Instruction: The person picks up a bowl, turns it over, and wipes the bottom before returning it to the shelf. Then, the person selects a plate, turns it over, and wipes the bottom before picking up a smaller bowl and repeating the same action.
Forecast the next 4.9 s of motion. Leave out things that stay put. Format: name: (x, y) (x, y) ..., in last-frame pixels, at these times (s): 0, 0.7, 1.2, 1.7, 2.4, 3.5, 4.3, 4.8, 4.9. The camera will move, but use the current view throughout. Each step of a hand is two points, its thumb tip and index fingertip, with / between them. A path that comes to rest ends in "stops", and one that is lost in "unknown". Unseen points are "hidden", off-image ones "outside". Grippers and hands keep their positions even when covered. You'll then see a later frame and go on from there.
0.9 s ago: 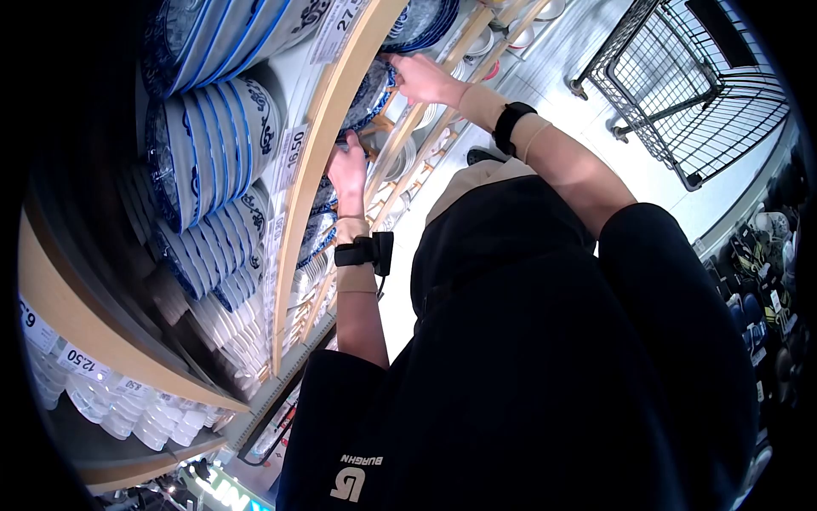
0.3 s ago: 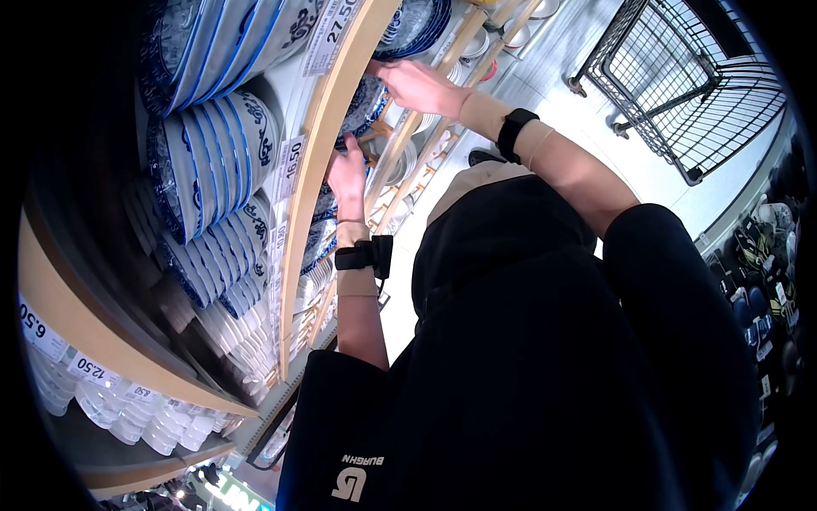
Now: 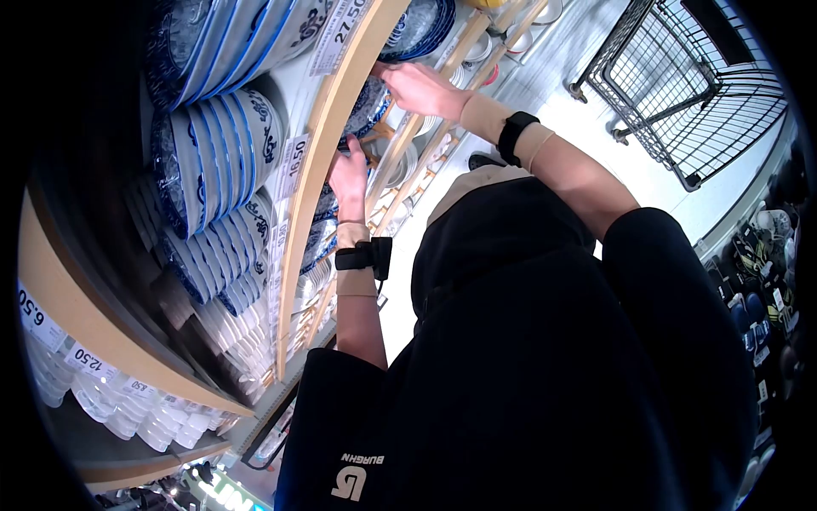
blue-and-white patterned plate: (366, 106) hidden hidden hidden (331, 191) (331, 191) hidden hidden hidden
blue floral patterned bowl: (170, 172) (170, 172) (170, 172) (170, 172) (170, 172) (170, 172) (179, 190) (182, 200) (182, 199)
left hand: (352, 133)/(329, 129) (355, 145)/(344, 140) (354, 173)/(334, 167) (394, 243)/(392, 231) (381, 291)/(381, 280) (379, 299)/(375, 288) (253, 252)/(189, 266) (264, 222)/(206, 238) (263, 218)/(207, 235)
right hand: (396, 89)/(372, 73) (367, 109)/(359, 101) (361, 134)/(359, 124) (438, 165)/(418, 163) (442, 267)/(428, 263) (193, 254)/(187, 245) (185, 257)/(182, 230) (187, 252)/(180, 236) (190, 247)/(184, 235)

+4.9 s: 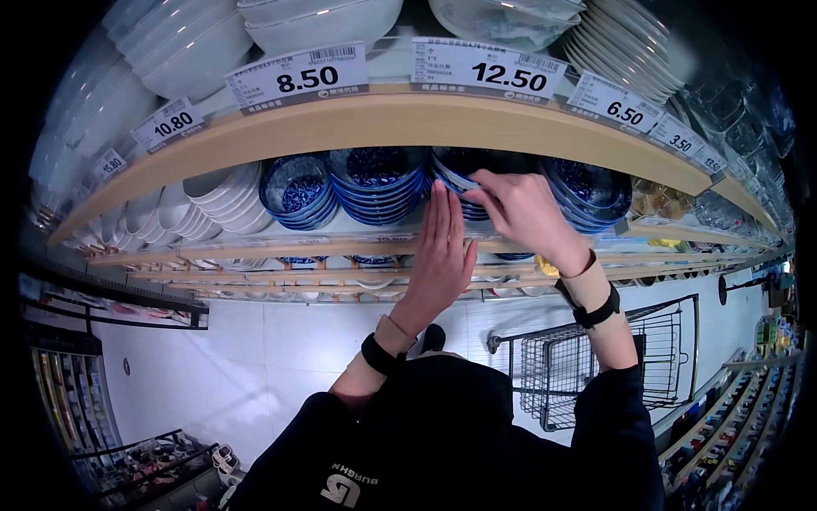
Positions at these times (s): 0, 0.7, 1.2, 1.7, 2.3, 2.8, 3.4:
blue floral patterned bowl: (472, 165) (481, 171) (478, 170) (485, 173) (488, 174) stops
right hand: (473, 195)/(476, 185) (486, 205)/(481, 187) (490, 200)/(483, 183) (495, 201)/(490, 177) (509, 234)/(540, 196) (493, 230)/(532, 186) (489, 234)/(535, 183)

